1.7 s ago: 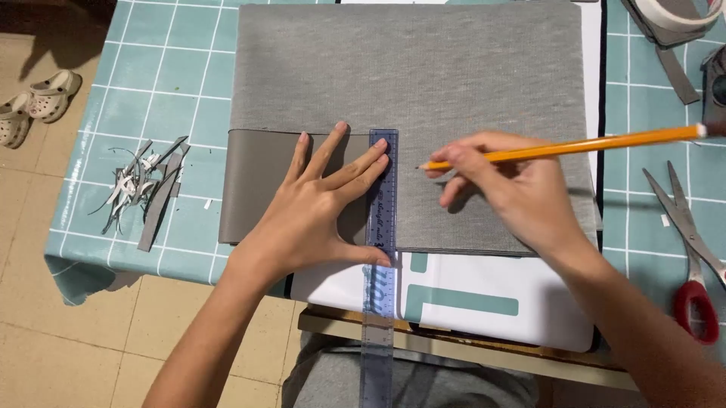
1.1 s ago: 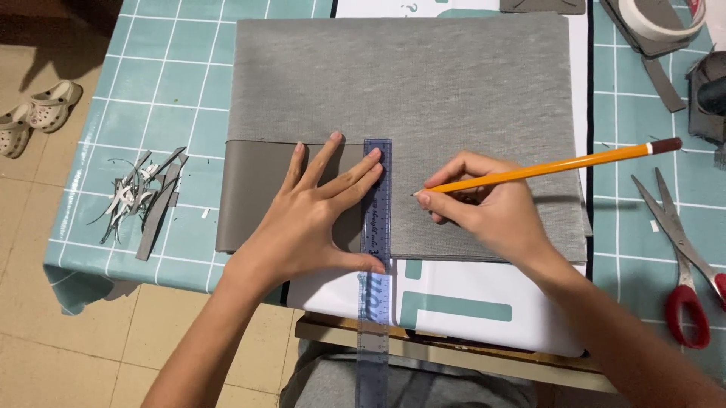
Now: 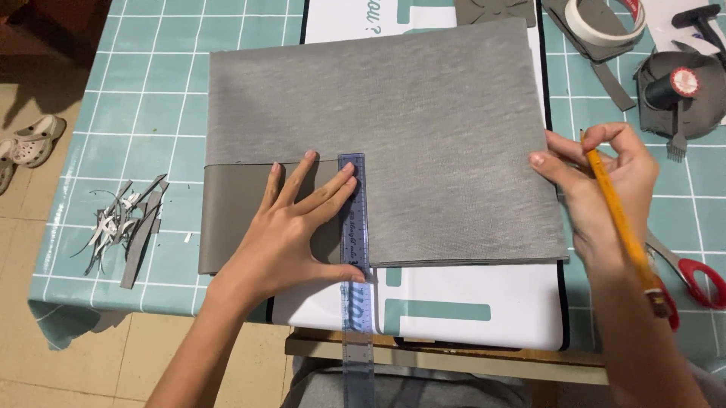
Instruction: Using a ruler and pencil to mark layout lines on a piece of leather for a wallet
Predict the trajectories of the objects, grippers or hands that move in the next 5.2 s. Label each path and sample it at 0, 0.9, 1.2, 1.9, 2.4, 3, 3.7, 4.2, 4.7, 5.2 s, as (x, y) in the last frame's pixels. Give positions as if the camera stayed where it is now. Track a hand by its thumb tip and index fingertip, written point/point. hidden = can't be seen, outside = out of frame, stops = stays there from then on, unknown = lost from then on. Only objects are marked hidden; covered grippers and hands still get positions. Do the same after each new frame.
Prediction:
orange pencil: (621, 221) (536, 259) (539, 233) (549, 226) (505, 222) (482, 230) (473, 265) (467, 200) (457, 199) (458, 200)
right hand: (533, 160)/(584, 149) (486, 174)/(471, 153) (442, 188)/(431, 170) (439, 190)/(437, 172) (393, 215)/(393, 208) (369, 230)/(374, 225) (362, 245)/(371, 242) (364, 228)/(399, 241) (368, 233)/(406, 240) (370, 232)/(406, 240)

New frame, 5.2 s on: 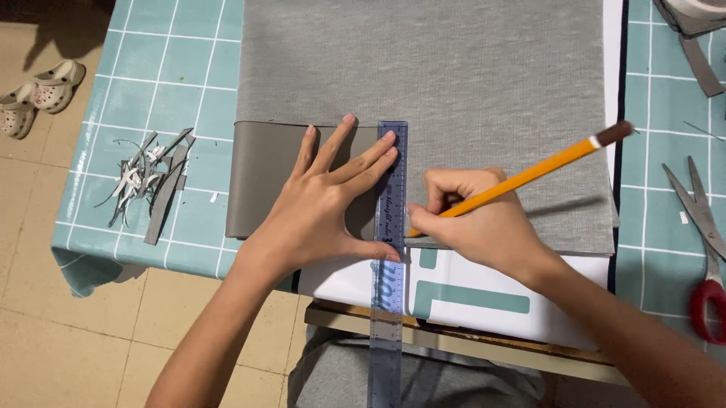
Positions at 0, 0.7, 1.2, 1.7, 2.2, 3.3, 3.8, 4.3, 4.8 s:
orange pencil: (520, 181) (534, 225) (445, 354) (508, 366) (649, 304) (641, 312) stops
translucent blue ruler: (388, 272) (388, 269) (391, 262) (445, 265) (588, 219) (579, 233) (583, 233) (588, 233) (591, 236)
left hand: (396, 262)/(398, 148) (396, 263)/(394, 147) (405, 256)/(362, 145) (396, 264)/(347, 176) (415, 247)/(422, 231) (407, 248)/(403, 227) (414, 252)/(407, 229) (410, 242)/(412, 234) (408, 247)/(435, 232)
right hand: (411, 209)/(454, 221) (459, 175)/(438, 167) (410, 320)/(419, 306) (473, 318)/(504, 307) (582, 253)/(614, 251) (575, 243)/(613, 241) (573, 244)/(613, 235) (573, 249)/(614, 235) (574, 250)/(608, 234)

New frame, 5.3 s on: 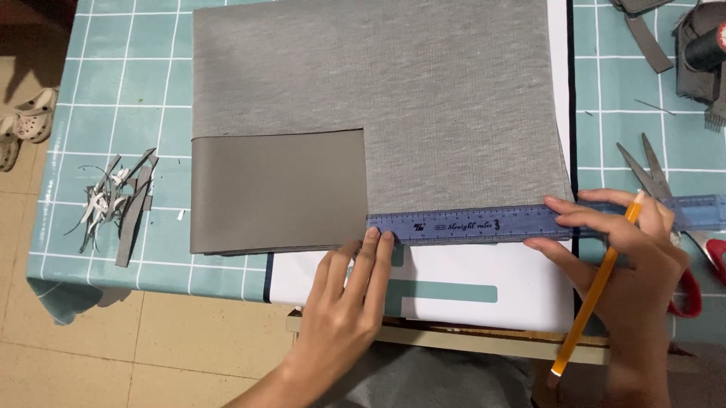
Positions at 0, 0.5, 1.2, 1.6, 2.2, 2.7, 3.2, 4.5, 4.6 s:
orange pencil: (598, 288) (598, 288) (600, 283) (599, 284) (599, 283) (598, 282) (604, 292) (501, 181) (496, 183)
translucent blue ruler: (538, 221) (537, 222) (538, 221) (541, 220) (543, 219) (542, 219) (539, 220) (519, 209) (517, 207)
left hand: (373, 259)/(384, 236) (409, 279)/(385, 241) (390, 268)/(378, 238) (353, 238)/(378, 231) (389, 267)/(409, 228) (420, 262)/(449, 227) (431, 260)/(449, 221) (425, 261)/(426, 218) (425, 258)/(426, 217)
right hand: (528, 236)/(556, 218) (527, 236)/(560, 222) (528, 238)/(566, 217) (530, 237)/(562, 218) (530, 237)/(564, 218) (529, 235)/(566, 215) (532, 244)/(568, 213) (389, 184)/(402, 184) (387, 183)/(391, 183)

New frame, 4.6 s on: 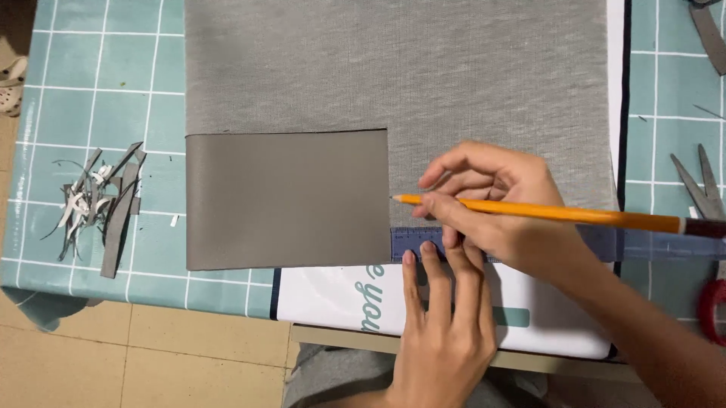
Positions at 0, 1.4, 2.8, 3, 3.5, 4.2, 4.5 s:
orange pencil: (563, 213) (591, 296) (571, 304) (570, 307) (568, 305) (609, 302) (624, 308)
left hand: (468, 293)/(466, 241) (477, 295)/(465, 242) (387, 254)/(385, 247) (387, 252)/(388, 245) (389, 257)/(389, 250) stops
right hand: (424, 202)/(429, 203) (511, 256)/(515, 236) (507, 261)/(518, 237) (508, 258)/(519, 236) (507, 256)/(519, 235) (569, 269)/(566, 226) (575, 263)/(580, 232)

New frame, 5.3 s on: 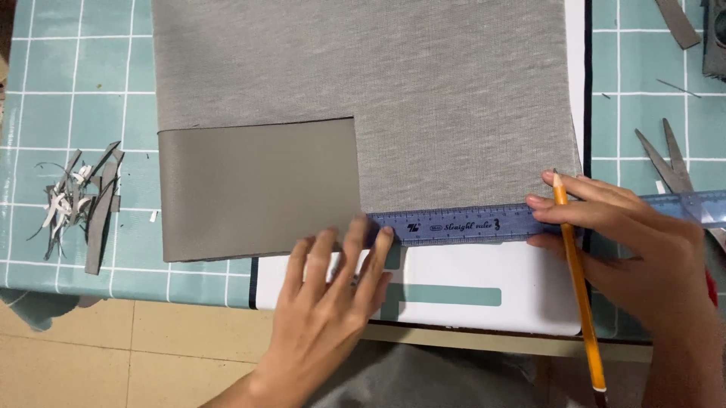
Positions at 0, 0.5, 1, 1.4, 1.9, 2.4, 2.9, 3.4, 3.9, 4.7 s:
orange pencil: (580, 289) (576, 285) (596, 198) (562, 203) (563, 186) (563, 187) (564, 190) (563, 194) (565, 195) (579, 189)
left hand: (388, 268)/(384, 231) (386, 280)/(384, 234) (373, 272)/(380, 233) (374, 273)/(382, 232) (385, 266)/(411, 228) (398, 261)/(410, 224) (397, 263)/(410, 225) (405, 261)/(412, 226) stops
right hand: (543, 233)/(537, 216) (545, 236)/(538, 215) (635, 186)/(556, 196) (443, 194)/(469, 200) (436, 179)/(485, 207) (446, 180)/(485, 207) (444, 181)/(481, 210) (445, 180)/(480, 208) (444, 180)/(483, 208) (460, 178)/(493, 209)

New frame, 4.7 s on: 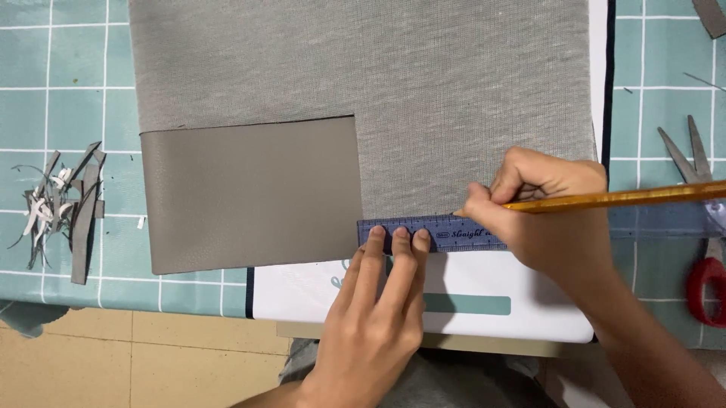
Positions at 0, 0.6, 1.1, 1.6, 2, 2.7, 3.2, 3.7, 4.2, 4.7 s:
orange pencil: (601, 199) (613, 197) (623, 198) (630, 201) (632, 203) (648, 208) (648, 207) (652, 203) (650, 202) (595, 202)
right hand: (468, 183)/(505, 218) (483, 186)/(520, 216) (495, 183)/(530, 215) (517, 184)/(545, 215) (515, 187)/(549, 219) (531, 183)/(566, 220) (530, 180)/(557, 218) (529, 181)/(563, 217) (525, 173)/(545, 208) (452, 186)/(490, 218)

